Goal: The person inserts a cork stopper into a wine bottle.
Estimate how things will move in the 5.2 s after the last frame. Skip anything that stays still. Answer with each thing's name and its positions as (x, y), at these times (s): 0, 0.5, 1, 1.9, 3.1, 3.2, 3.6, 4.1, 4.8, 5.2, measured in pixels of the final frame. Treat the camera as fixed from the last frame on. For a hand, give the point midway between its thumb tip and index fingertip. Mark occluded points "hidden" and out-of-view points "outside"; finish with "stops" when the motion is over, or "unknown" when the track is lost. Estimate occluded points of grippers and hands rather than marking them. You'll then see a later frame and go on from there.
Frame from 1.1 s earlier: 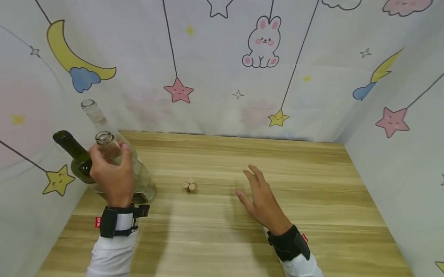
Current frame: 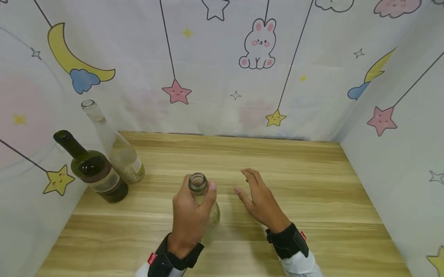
clear wine bottle with dark label: (205, 205) (231, 219) (226, 227) (221, 231) stops
cork stopper: (190, 187) (190, 187) (190, 187) (189, 186) (230, 179) (233, 182) (236, 193) (236, 195) stops
left hand: (207, 182) (240, 200) (226, 195) (156, 173) (181, 174) (181, 174) (184, 175) (186, 176) (195, 179) (227, 205)
right hand: (235, 179) (231, 180) (215, 182) (187, 187) (229, 181) (232, 184) (235, 195) (234, 199) (229, 200) (223, 181)

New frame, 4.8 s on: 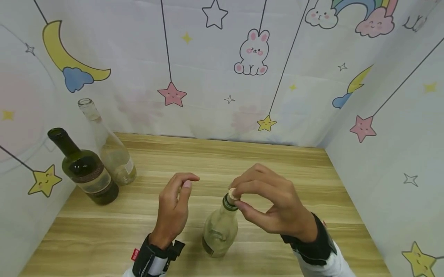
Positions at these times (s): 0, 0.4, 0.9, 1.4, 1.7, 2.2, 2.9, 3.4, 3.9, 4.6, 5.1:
clear wine bottle with dark label: (221, 228) (223, 226) (226, 224) (226, 224) (227, 224) (227, 224) (224, 225) (223, 227) (231, 225) (306, 171) (331, 161)
cork stopper: (232, 195) (234, 195) (233, 197) (231, 200) (230, 201) (230, 201) (232, 199) (232, 199) (248, 192) (340, 131) (373, 120)
left hand: (192, 179) (224, 204) (232, 221) (226, 228) (226, 230) (226, 229) (230, 225) (231, 224) (231, 209) (211, 203) (204, 202)
right hand: (230, 196) (222, 179) (220, 201) (221, 201) (221, 202) (220, 204) (210, 208) (210, 211) (224, 200) (310, 139) (343, 124)

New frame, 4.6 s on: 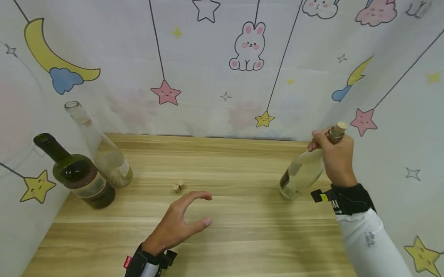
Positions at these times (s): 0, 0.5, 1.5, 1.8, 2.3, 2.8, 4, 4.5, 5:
clear wine bottle with dark label: (305, 169) (331, 158) (337, 159) stops
dark green wine bottle: (78, 175) (78, 175) (78, 175) (78, 175) (78, 175) (78, 175) (84, 177) (85, 178) (139, 187)
cork stopper: (341, 128) (374, 114) (376, 120) stops
left hand: (208, 205) (201, 204) (203, 199) (202, 199) (165, 187) (83, 177) (73, 153) (75, 154) (141, 167)
right hand: (310, 136) (343, 120) (349, 124) (348, 125) (354, 143) (263, 170) (234, 193) stops

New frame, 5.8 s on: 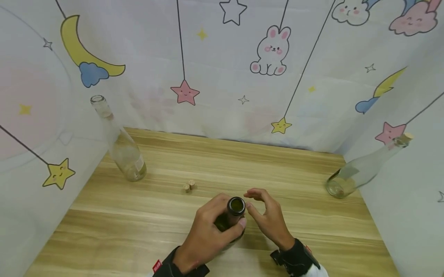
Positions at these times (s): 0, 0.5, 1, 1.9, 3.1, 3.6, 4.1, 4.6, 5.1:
dark green wine bottle: (230, 220) (238, 226) (238, 225) (239, 234) stops
cork stopper: (192, 184) (192, 184) (192, 184) hidden (221, 184) (249, 187) (258, 205) (256, 211) (254, 211)
left hand: (240, 211) (249, 222) (250, 221) (204, 194) (195, 188) (200, 189) (202, 191) (203, 191) (207, 193)
right hand: (242, 196) (239, 193) (224, 183) (190, 181) (216, 182) (245, 182) (255, 202) (253, 207) (251, 208)

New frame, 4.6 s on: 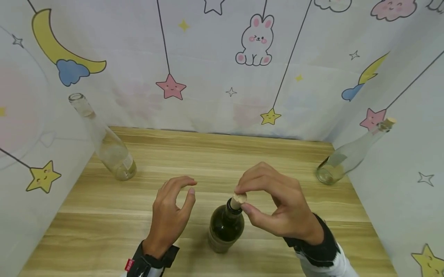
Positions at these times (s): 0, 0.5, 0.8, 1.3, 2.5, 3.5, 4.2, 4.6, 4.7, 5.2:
dark green wine bottle: (227, 225) (227, 225) (227, 225) (229, 223) (229, 224) (229, 223) (324, 181) (356, 178) (358, 178) hidden
cork stopper: (238, 200) (237, 200) (237, 200) (237, 201) hidden (240, 202) (363, 151) (404, 148) (408, 148) hidden
left hand: (191, 185) (195, 186) (204, 190) (230, 222) (236, 219) (236, 216) (215, 197) stops
right hand: (235, 196) (234, 197) (233, 185) (223, 200) (228, 205) (219, 212) (328, 155) (368, 149) (372, 148) unknown

